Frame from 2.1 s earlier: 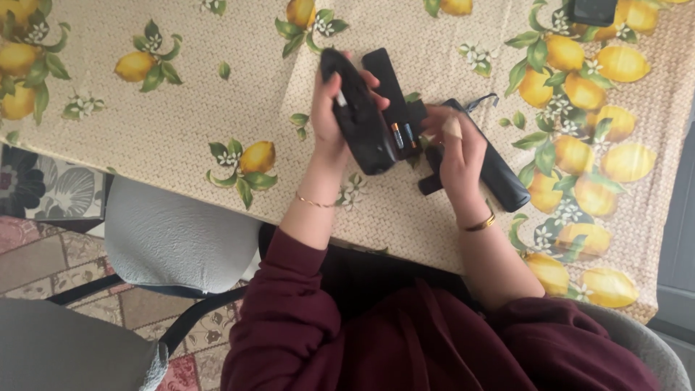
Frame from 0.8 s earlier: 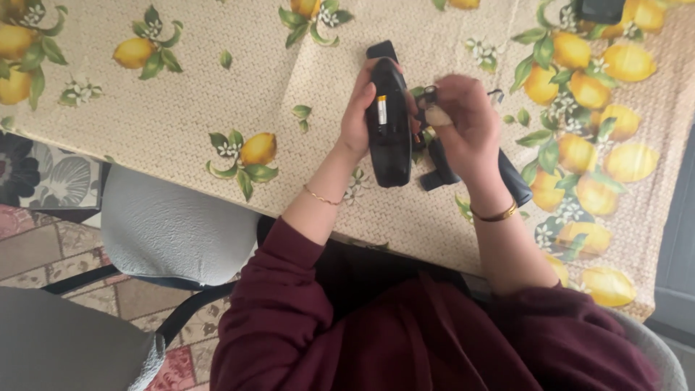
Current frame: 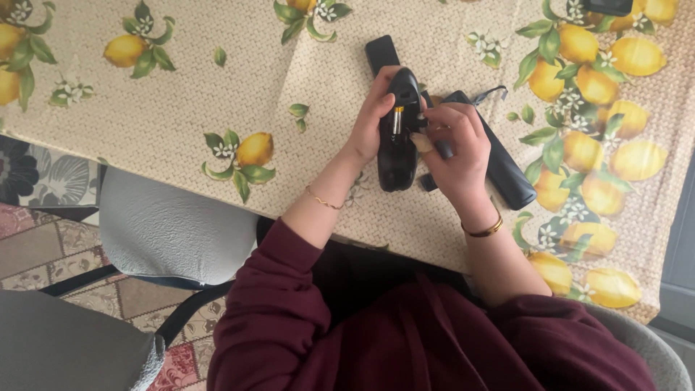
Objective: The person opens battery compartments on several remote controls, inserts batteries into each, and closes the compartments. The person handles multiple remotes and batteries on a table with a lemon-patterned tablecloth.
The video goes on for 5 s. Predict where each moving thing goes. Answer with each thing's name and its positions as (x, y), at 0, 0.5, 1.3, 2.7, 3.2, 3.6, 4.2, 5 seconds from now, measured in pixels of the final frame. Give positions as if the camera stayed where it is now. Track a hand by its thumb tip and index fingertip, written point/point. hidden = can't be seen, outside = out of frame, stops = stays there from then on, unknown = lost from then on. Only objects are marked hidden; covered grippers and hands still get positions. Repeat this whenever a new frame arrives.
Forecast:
black tapered oval remote control: (399, 130) (385, 131) (397, 132) (378, 138) (380, 143) (390, 158) (381, 150) (389, 152)
silver and yellow battery: (424, 122) (428, 115) (420, 119) (402, 122) (408, 121) (415, 117) (406, 123) (415, 125)
left hand: (394, 96)/(408, 82) (392, 91)/(408, 78) (405, 94)/(417, 77) (389, 87)/(404, 79) (421, 103)/(417, 83) (401, 96)/(419, 93) (402, 88)/(411, 87) (411, 96)/(416, 96)
right hand: (417, 132)/(428, 114) (428, 130)/(437, 102) (420, 126)/(431, 112) (407, 131)/(407, 117) (432, 121)/(434, 117) (412, 129)/(423, 99) (415, 129)/(419, 107) (414, 131)/(418, 115)

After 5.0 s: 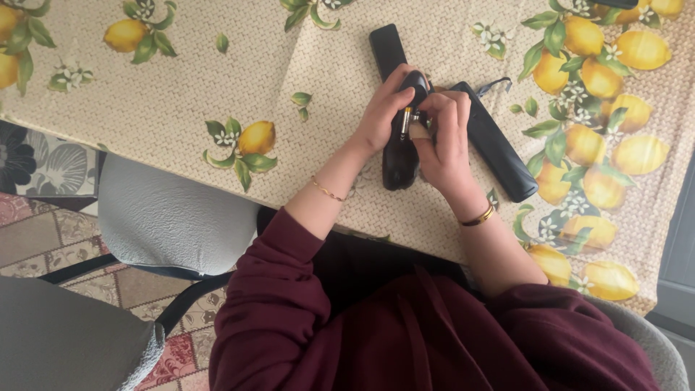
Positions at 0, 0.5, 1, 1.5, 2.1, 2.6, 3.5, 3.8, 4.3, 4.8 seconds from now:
black tapered oval remote control: (404, 130) (372, 128) (372, 137) stops
long black remote control with ribbon: (493, 142) (493, 142) (493, 142) (493, 142) (481, 125) (453, 128) (391, 118) (428, 123) (447, 115) (434, 115)
silver and yellow battery: (418, 118) (378, 125) (375, 126) (369, 123) stops
black and yellow battery: hidden hidden hidden hidden hidden hidden hidden (474, 96) (482, 109) (469, 104)
left hand: (415, 89)/(420, 89) (387, 107)/(392, 82) (385, 104)/(375, 86) (368, 109)/(368, 109) (368, 98)/(370, 99) (436, 130)/(447, 83) (365, 77)/(418, 92) (393, 84)/(439, 112) (413, 92)/(439, 141) (405, 89)/(441, 121)
right hand: (418, 125)/(421, 108) (480, 95)/(482, 90) (436, 110)/(426, 108) (493, 109)/(480, 97) (474, 128)/(485, 97) (441, 113)/(464, 102) (466, 98)/(471, 95) (469, 101)/(488, 77) (474, 114)/(505, 93) (471, 107)/(478, 102)

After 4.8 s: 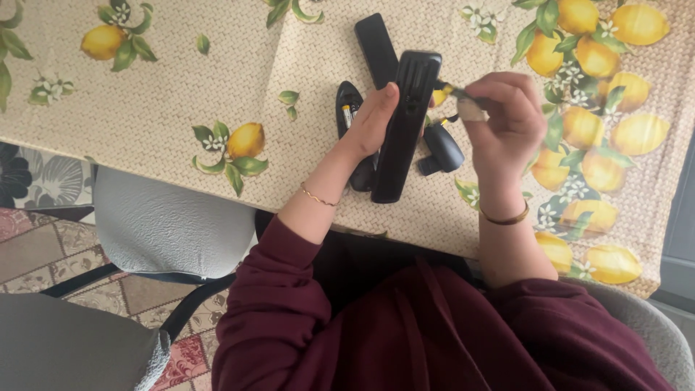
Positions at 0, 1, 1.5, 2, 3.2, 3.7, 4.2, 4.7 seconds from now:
long black remote control with ribbon: (405, 126) (420, 140) (421, 135) (431, 149) (430, 141) (428, 137) (423, 147) (416, 149)
black and yellow battery: (460, 95) (438, 99) (434, 90) (446, 96) (432, 87) (434, 89) (432, 94) (421, 102)
left hand: (393, 82)/(433, 112) (415, 103)/(404, 126) (413, 98)/(439, 100) (432, 124)/(443, 124) (417, 98)/(432, 107) (417, 100)/(428, 113) (419, 111)/(430, 119) (422, 111)/(411, 126)
right hand: (463, 97)/(470, 92) (438, 102)/(442, 78) (440, 115)/(444, 101) (448, 96)/(459, 93) (429, 110)/(429, 92) (429, 112)/(427, 99) (428, 113)/(443, 81) (453, 93)/(437, 84)

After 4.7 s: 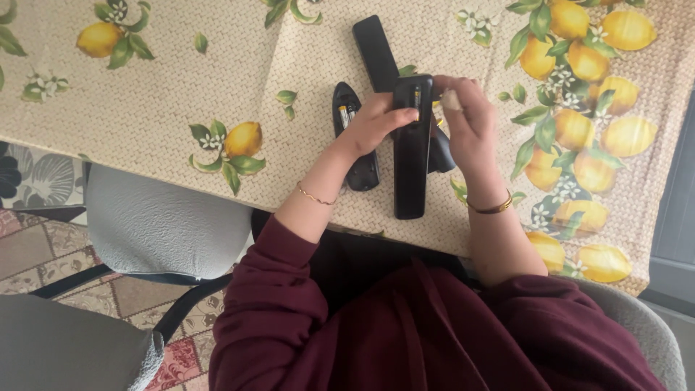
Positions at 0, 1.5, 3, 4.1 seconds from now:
long black remote control with ribbon: (412, 147) (394, 148) (395, 147) (403, 157)
black and yellow battery: hidden (422, 124) (448, 102) (419, 113)
left hand: (417, 110)/(406, 125) (413, 103)/(411, 90) (410, 95)/(397, 103) (408, 98)/(427, 96)
right hand: (448, 92)/(432, 83) (430, 140)/(437, 124) (446, 112)/(463, 90) (417, 106)/(421, 92)

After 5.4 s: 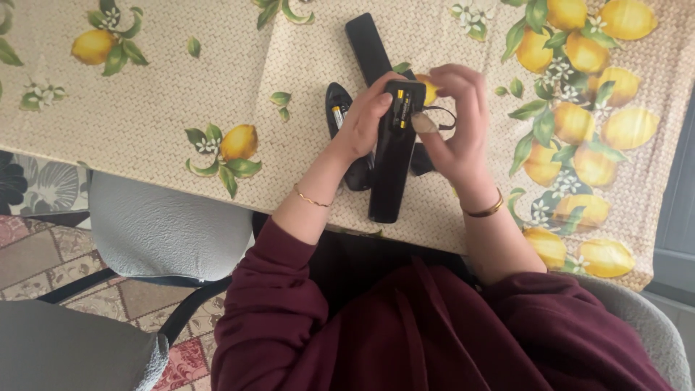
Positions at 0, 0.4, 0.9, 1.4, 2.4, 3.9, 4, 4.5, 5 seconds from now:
left hand: (390, 91)/(413, 93) (402, 101)/(408, 104) (411, 107)/(420, 91) (405, 104)/(422, 88) (403, 107)/(409, 89) (392, 97)/(407, 97) (393, 97)/(409, 95) stops
right hand: (418, 117)/(430, 78) (415, 114)/(423, 84) (411, 107)/(407, 99) (408, 106)/(414, 86) (399, 106)/(414, 92) (399, 104)/(414, 98) (401, 103)/(416, 104) (403, 104)/(416, 99) (419, 94)/(426, 80)

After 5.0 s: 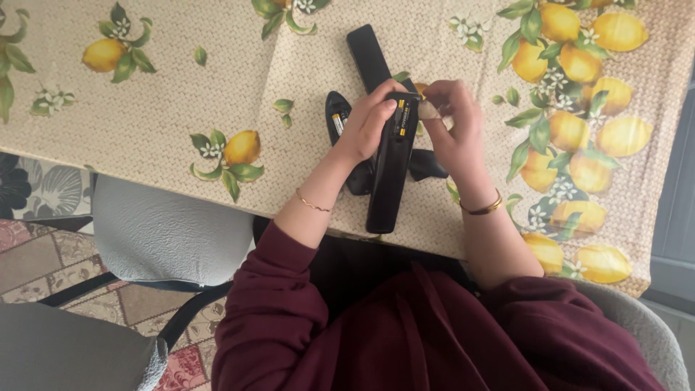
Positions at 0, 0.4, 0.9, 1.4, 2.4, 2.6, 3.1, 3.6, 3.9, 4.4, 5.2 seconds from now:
long black remote control with ribbon: (392, 162) (394, 161) (410, 157) (407, 156) (396, 158) (394, 155) (400, 160) (374, 155) (376, 147) (376, 143) (409, 152)
black and yellow battery: (399, 114) (401, 112) (403, 109) (397, 110) (386, 113) (384, 110) (386, 114) (353, 104) (354, 99) (364, 96) (395, 107)
black and yellow battery: (404, 121) (403, 115) (412, 112) (406, 115) (394, 117) (391, 114) (393, 117) (360, 108) (363, 104) (371, 102) (403, 110)
curved black battery cover: (427, 164) (427, 164) (427, 164) (427, 164) (427, 164) (427, 164) (427, 164) (427, 164) (427, 164) (437, 128) (440, 95)
small rectangular black battery cover: hidden hidden hidden hidden hidden hidden hidden (417, 168) (417, 168) (417, 168) (472, 90)
left hand: (395, 102)/(411, 98) (401, 98)/(409, 93) (409, 116)/(410, 99) (403, 112)/(400, 108) (413, 112)/(393, 109) (410, 110)/(392, 104) (410, 114)/(404, 87) (379, 96)/(364, 75) (381, 89)/(364, 72) (391, 91)/(381, 69) (390, 125)/(396, 82)
right hand: (419, 104)/(426, 91) (394, 127)/(407, 102) (414, 110)/(413, 95) (448, 97)/(450, 91) (432, 103)/(434, 114) (430, 107)/(431, 109) (452, 105)/(474, 104) (462, 90)/(460, 81) (432, 100)/(435, 103) (443, 134)/(442, 133) (470, 89)/(478, 89)

